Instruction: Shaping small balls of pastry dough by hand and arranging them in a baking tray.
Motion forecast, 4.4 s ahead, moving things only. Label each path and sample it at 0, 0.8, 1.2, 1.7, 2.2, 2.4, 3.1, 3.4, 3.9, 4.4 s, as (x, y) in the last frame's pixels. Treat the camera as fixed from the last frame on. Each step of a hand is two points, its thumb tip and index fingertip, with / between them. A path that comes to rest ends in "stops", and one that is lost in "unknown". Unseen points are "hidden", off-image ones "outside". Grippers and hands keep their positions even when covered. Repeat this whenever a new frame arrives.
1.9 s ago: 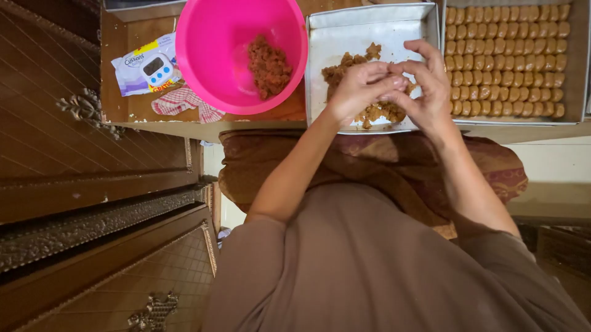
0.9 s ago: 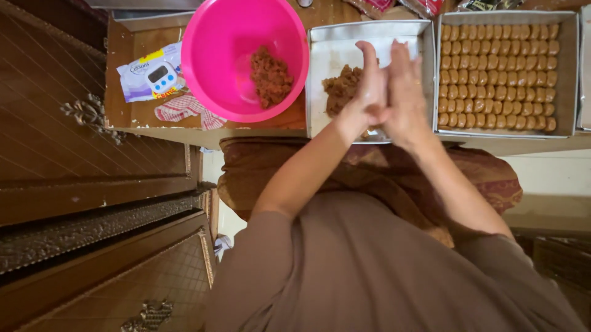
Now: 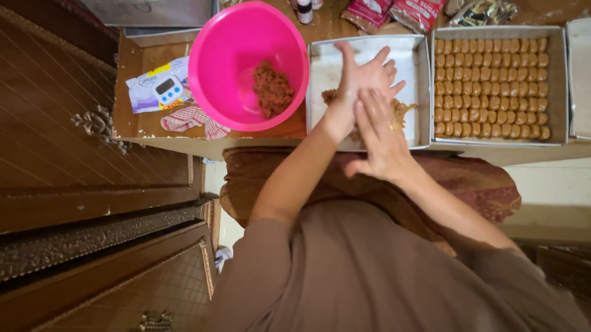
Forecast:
small brown dough ball: (390, 95) (404, 91) (400, 97) (399, 104) (396, 104) (400, 106) (399, 108) (399, 108) (388, 112) (478, 118)
left hand: (337, 46)/(389, 49) (394, 75)/(405, 73) (406, 96)/(411, 101) (399, 96)/(405, 101) (396, 89)/(401, 106) (395, 101)/(398, 88) (395, 104)/(395, 89) (388, 105)/(390, 87) (384, 109)/(380, 90) (396, 118)/(396, 102)
right hand: (353, 167)/(364, 95) (393, 94)/(398, 71) (387, 103)/(394, 82) (388, 106)/(394, 101) (385, 106)/(391, 100) (386, 106)/(389, 96) (385, 109)/(388, 96) (384, 111)/(387, 97) (389, 113)/(389, 99) (478, 117)/(482, 110)

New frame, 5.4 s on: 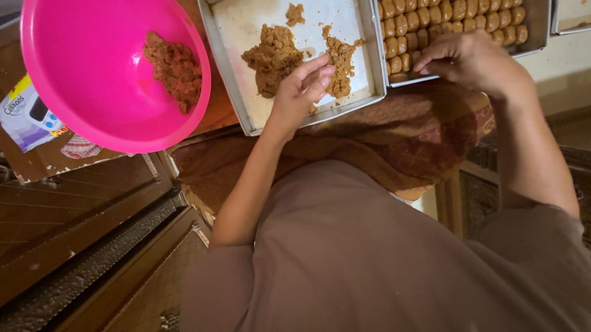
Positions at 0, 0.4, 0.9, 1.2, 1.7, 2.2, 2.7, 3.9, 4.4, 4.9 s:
small brown dough ball: hidden hidden hidden hidden hidden hidden hidden (302, 64) (295, 61) (290, 64)
left hand: (328, 79)/(328, 57) (321, 82)/(321, 58) (275, 95)/(264, 71) (284, 84)/(266, 54) (286, 78)/(272, 41) (291, 69)/(274, 37) (293, 64)/(278, 26) (283, 79)/(265, 46) (287, 86)/(265, 51) (295, 78)/(279, 57)
right hand: (421, 73)/(414, 68) (419, 73)/(415, 63) (386, 52)/(386, 51) (301, 82)/(294, 56) (295, 64)/(298, 63) (298, 75)/(299, 64) (303, 58)/(303, 49) (295, 50)/(288, 46) (291, 64)/(287, 50) (287, 69)/(282, 55)

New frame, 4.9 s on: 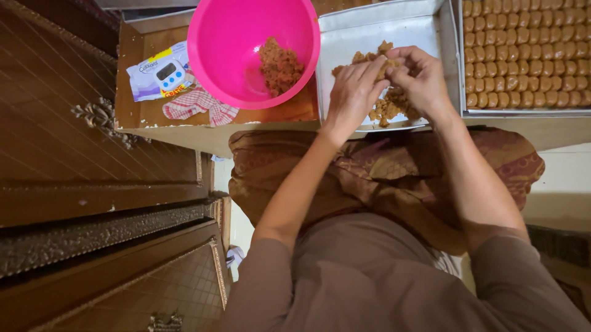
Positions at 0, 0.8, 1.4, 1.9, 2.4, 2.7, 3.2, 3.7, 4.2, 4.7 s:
small brown dough ball: (392, 65) (414, 66) (415, 65) (411, 65) hidden hidden hidden hidden hidden (410, 51)
left hand: (387, 84)/(383, 58) (361, 95)/(362, 75) (362, 95)/(362, 72) (360, 96)/(359, 73) (370, 41)/(373, 25) (370, 35)/(414, 39) (326, 9)/(382, 9) (344, 15)/(410, 17) outside (376, 10)/(441, 26)
right hand: (388, 68)/(387, 56) (412, 65)/(404, 51) (422, 52)/(405, 49) (409, 65)/(408, 53) (399, 71)/(387, 49) (364, 126)/(378, 47) (364, 146)/(369, 65) (374, 90)/(389, 13) (364, 147)/(371, 69) (393, 77)/(414, 12)

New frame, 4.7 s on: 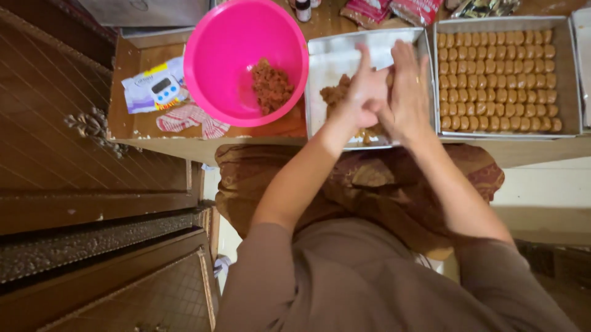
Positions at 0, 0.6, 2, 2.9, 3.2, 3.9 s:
small brown dough ball: (390, 80) hidden (393, 98) (399, 106) stops
left hand: (359, 43)/(418, 58) (327, 35)/(397, 36) (384, 75)/(402, 92) (395, 103)/(399, 104) (392, 98)/(395, 97) (391, 96)/(397, 105)
right hand: (373, 106)/(392, 47) (356, 151)/(368, 79) (386, 102)/(389, 86) (386, 104)/(387, 98) (385, 109)/(404, 74) (386, 104)/(390, 96)

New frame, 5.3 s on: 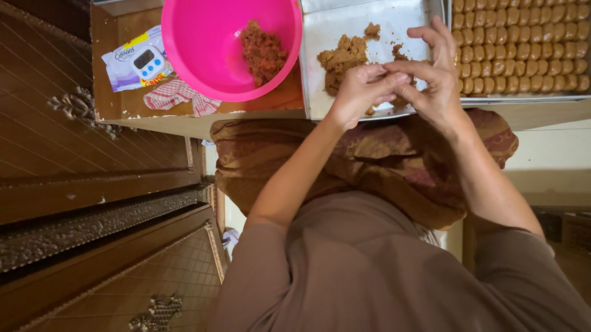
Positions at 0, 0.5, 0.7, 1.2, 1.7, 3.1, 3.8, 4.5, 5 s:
small brown dough ball: (403, 77) (401, 72) (401, 76) (502, 67) (519, 78) (498, 96) stops
small brown dough ball: hidden hidden hidden hidden hidden hidden hidden (404, 76) (395, 69)
left hand: (402, 79)/(406, 72) (394, 71)/(399, 66) (399, 78)/(399, 70) (401, 77)/(404, 62) (393, 66)/(396, 55) (391, 66)/(392, 57) (377, 96)/(381, 76) (390, 99)/(395, 70) (387, 79)/(387, 67)
right hand: (388, 80)/(388, 65) (392, 79)/(398, 62) (390, 79)/(396, 67) (489, 63)/(494, 55) (526, 89)/(522, 75) (510, 84)/(504, 79) (448, 80)/(446, 69) (400, 74)/(399, 75) (397, 70)/(393, 57)

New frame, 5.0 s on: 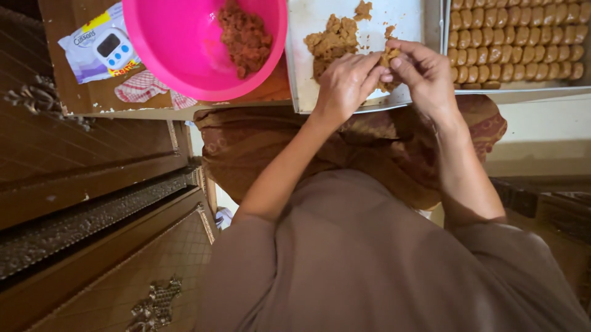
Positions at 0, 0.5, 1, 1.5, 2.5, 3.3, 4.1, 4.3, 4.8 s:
small brown dough ball: (390, 58) (391, 60) hidden hidden hidden hidden hidden (399, 33) (397, 37)
left hand: (380, 69)/(382, 55) (373, 64)/(377, 50) (339, 1)/outside outside/(397, 7) outside/(388, 9) (353, 83)/outside outside outside (405, 39)/(412, 36)
right hand: (392, 61)/(388, 45) (391, 61)/(385, 57) (357, 80)/(351, 39) (354, 85)/(371, 6) (355, 101)/(380, 6) (343, 70)/outside (348, 126)/(356, 34) (384, 49)/outside (390, 45)/(400, 11)

